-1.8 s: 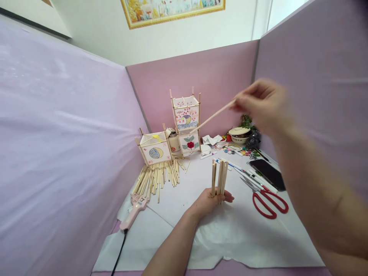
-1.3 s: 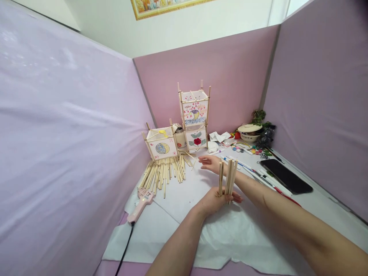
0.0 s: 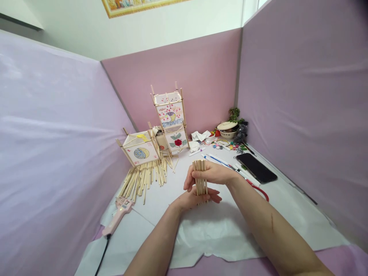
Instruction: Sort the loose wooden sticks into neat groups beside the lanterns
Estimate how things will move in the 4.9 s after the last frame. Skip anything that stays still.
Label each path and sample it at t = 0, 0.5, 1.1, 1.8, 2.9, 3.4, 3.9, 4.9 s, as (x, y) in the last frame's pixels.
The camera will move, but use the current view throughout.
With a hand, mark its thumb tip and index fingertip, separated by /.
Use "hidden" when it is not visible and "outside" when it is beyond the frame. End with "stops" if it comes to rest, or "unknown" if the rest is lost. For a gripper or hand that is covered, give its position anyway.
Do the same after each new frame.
single wooden stick: hidden hidden hidden hidden (162, 169) (165, 172) (179, 172) (195, 183)
left hand: (213, 197)/(219, 194) (212, 190)/(217, 189) (211, 193)/(219, 193) (213, 191)/(219, 191) (168, 177)/(165, 182) (169, 180)/(168, 187) (191, 195)/(192, 196) (197, 204)/(199, 201)
right hand: (192, 175)/(190, 184) (193, 174)/(188, 180) (195, 164)/(188, 169) (192, 164)/(185, 161) (191, 166)/(187, 177) (195, 164)/(190, 175) (194, 161)/(189, 168) (190, 165)/(187, 169)

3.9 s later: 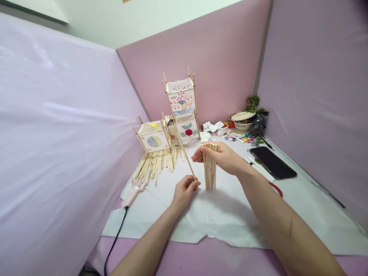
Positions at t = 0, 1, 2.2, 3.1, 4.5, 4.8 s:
single wooden stick: (187, 159) (201, 170) (203, 167) (202, 168) hidden hidden
left hand: (198, 181)/(199, 182) (203, 190)/(205, 188) (207, 170)/(207, 169) (209, 171)/(209, 170) (219, 177)/(226, 177) (220, 178)/(224, 178)
right hand: (202, 147)/(196, 155) (197, 151)/(194, 155) (201, 149)/(198, 154) (200, 150)/(197, 154) (201, 149)/(197, 153) (200, 155)/(195, 148)

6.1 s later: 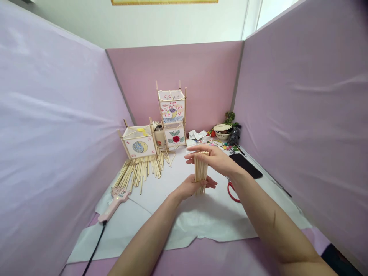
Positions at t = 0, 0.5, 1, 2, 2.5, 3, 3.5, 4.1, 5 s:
bundle of wooden sticks: (201, 172) (204, 179) (206, 198) (205, 206) (206, 211) (203, 208) (202, 205) (203, 207) (200, 204)
left hand: (209, 181)/(214, 182) (213, 193)/(217, 192) (217, 226)/(221, 220) (202, 203)/(224, 218) (198, 201)/(221, 219) (200, 202)/(223, 222) (209, 219)/(211, 236) (202, 213)/(200, 195) (196, 210)/(200, 197)
right hand: (196, 154)/(188, 151) (196, 145)/(193, 149) (198, 165)/(196, 166) (229, 217)/(226, 208) (209, 239)/(216, 214) (208, 228)/(209, 216) (211, 223)/(209, 212) (212, 205)/(209, 198) (200, 233)/(199, 203)

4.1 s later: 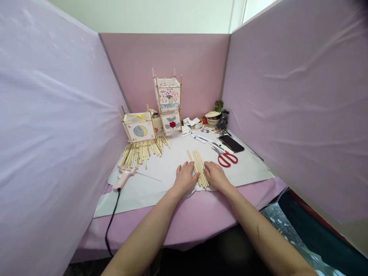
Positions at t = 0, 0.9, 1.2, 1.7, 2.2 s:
bundle of wooden sticks: (199, 169) (197, 165) (195, 158) (206, 151) (206, 151)
left hand: (198, 174)/(196, 163) (194, 173)/(196, 165) (187, 169)/(189, 162) (187, 169)/(189, 162) (164, 156)/(165, 152)
right hand: (205, 168)/(203, 165) (198, 186)/(195, 168) (195, 173)/(191, 165) (193, 157)/(191, 151) (173, 155)/(173, 154)

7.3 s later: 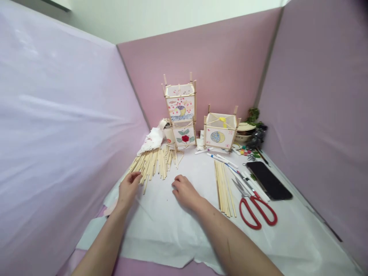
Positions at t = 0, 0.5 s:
left hand: (142, 175)/(140, 174) (134, 173)/(135, 173)

